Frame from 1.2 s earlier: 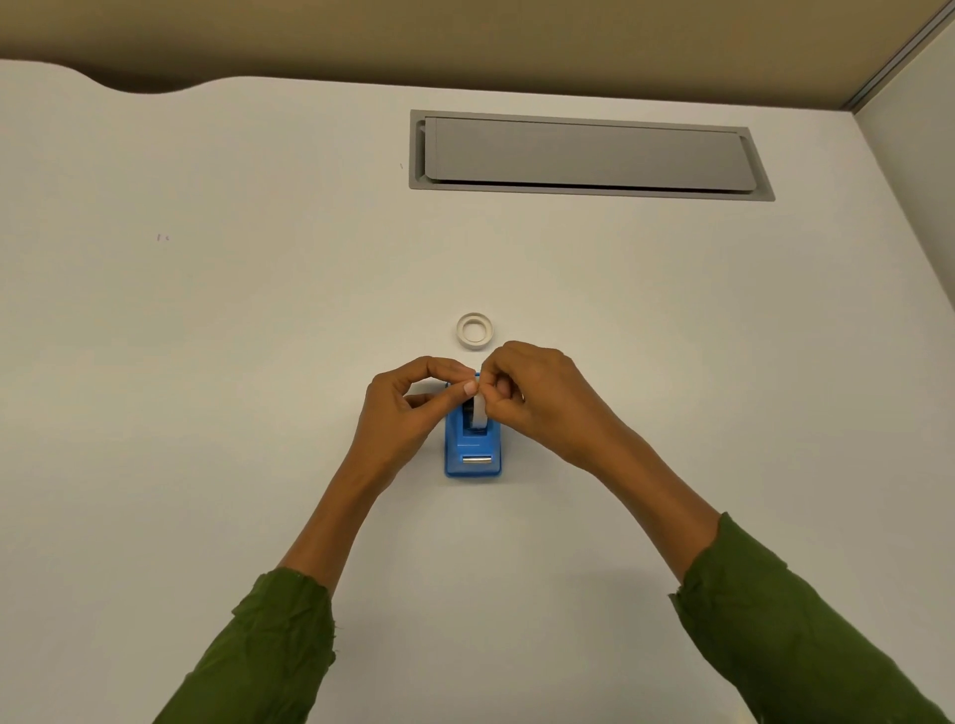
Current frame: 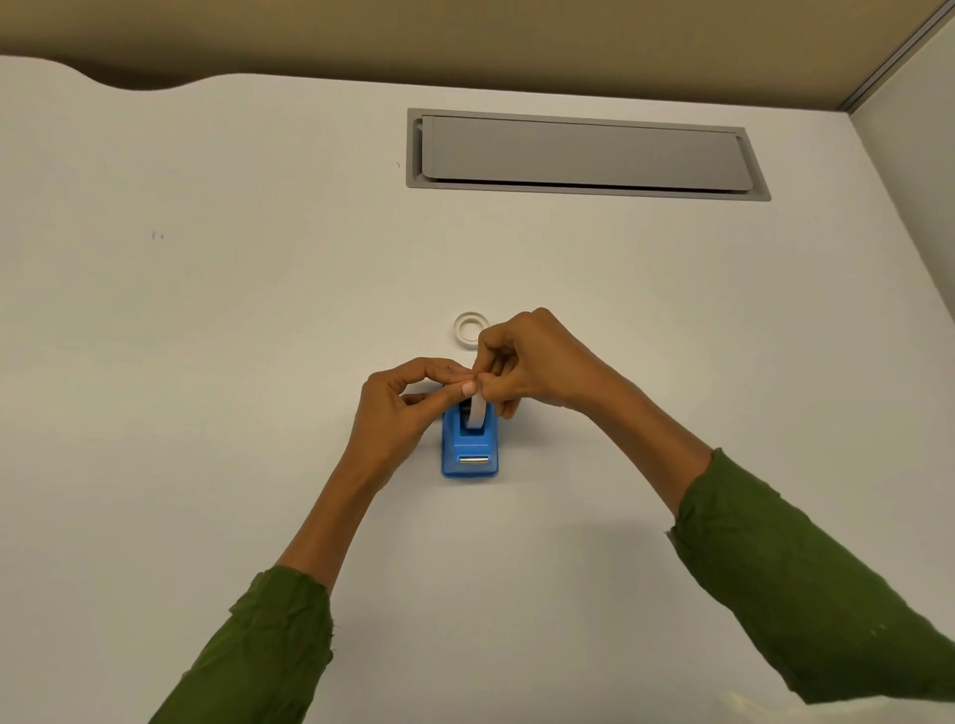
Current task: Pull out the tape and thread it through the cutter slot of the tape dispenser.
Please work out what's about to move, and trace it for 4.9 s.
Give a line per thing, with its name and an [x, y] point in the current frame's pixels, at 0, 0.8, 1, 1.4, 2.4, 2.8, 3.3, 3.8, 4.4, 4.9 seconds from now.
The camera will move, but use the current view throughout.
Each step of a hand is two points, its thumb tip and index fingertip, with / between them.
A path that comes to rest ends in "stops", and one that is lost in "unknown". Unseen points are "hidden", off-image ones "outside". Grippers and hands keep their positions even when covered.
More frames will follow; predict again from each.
left hand: [467, 384]/[467, 380] [480, 415]/[466, 370] [482, 416]/[450, 341] [484, 417]/[450, 334] [477, 418]/[482, 377] [478, 460]/[470, 359] [489, 474]/[460, 370] stops
right hand: [488, 391]/[484, 389] [477, 386]/[476, 382] [476, 376]/[476, 379] [464, 393]/[471, 381] [476, 400]/[475, 390] [472, 423]/[479, 415] [479, 426]/[484, 425] [474, 440]/[488, 442] [475, 454]/[486, 449] [472, 467]/[484, 454]

